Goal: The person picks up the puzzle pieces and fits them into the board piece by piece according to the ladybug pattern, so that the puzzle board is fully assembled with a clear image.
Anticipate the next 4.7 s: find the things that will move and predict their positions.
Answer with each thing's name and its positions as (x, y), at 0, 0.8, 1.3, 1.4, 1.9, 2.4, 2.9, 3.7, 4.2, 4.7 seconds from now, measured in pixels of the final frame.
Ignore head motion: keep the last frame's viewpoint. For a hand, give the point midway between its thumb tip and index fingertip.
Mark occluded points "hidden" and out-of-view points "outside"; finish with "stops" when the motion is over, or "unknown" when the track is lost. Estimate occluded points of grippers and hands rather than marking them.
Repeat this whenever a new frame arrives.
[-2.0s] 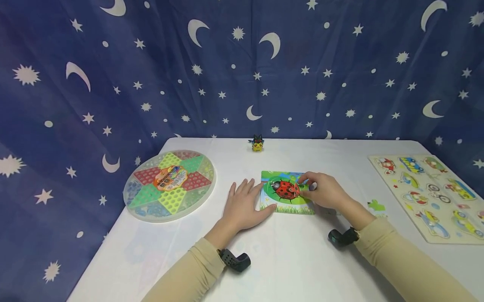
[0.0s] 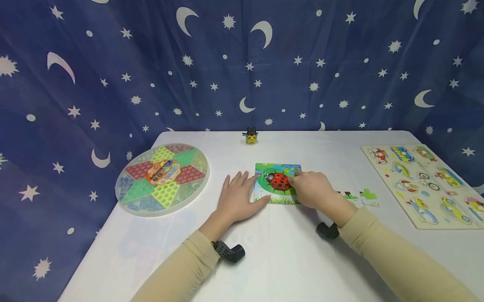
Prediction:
green and pale blue corner jigsaw piece: (326, 198) (326, 198) (326, 198) (324, 195) (325, 196) (320, 194) (314, 192) (301, 193) (293, 193) (289, 193)
right hand: (293, 185) (306, 179) (318, 191) (319, 192) (321, 198) (318, 196) (311, 191) (298, 191) (290, 191) (287, 191)

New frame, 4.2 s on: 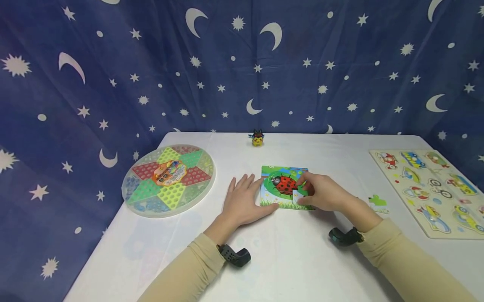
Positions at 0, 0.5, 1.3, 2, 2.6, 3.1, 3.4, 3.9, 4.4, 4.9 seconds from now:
green and pale blue corner jigsaw piece: (299, 197) (295, 197) (284, 195) (274, 195) (269, 195) stops
right hand: (297, 194) (294, 195) (281, 194) (274, 194) (269, 194) (269, 198) (270, 194) (278, 191) (304, 193) (328, 192)

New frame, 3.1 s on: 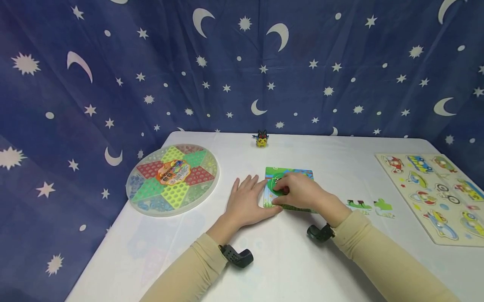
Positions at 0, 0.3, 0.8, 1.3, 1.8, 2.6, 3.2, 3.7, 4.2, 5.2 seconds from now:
green jigsaw piece with ladybug legs: (359, 206) (359, 206) (359, 206) (359, 206) (359, 206) (359, 206) (359, 206) (356, 205) (349, 202) (326, 201)
right hand: (273, 199) (274, 195) (282, 193) (308, 195) (332, 195) (356, 197) (352, 208) (352, 208) (344, 203) (322, 201)

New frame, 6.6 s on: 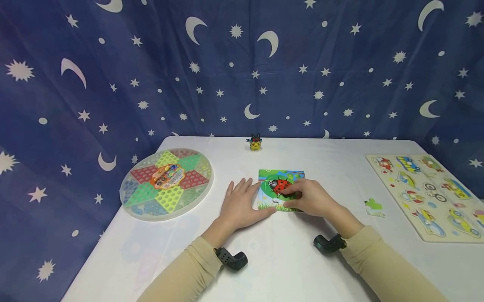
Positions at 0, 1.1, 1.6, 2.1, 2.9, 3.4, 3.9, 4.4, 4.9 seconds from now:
lime green corner jigsaw piece: (374, 207) (374, 207) (374, 207) (374, 207) (374, 207) (375, 207) (373, 207) (357, 206) (342, 204)
right hand: (282, 199) (282, 204) (295, 198) (320, 198) (356, 205) (369, 209) (369, 209) (353, 206) (337, 203)

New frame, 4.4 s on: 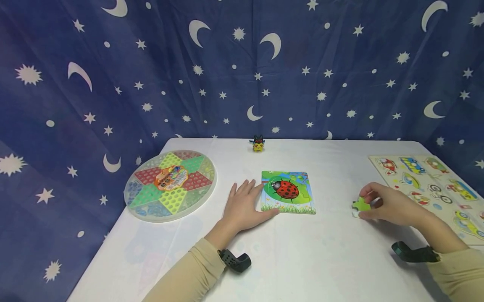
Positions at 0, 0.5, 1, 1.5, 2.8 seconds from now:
lime green corner jigsaw piece: (361, 207) (346, 205) (330, 202) (320, 200) (306, 202)
right hand: (357, 207) (341, 205) (326, 202) (317, 200) (300, 203)

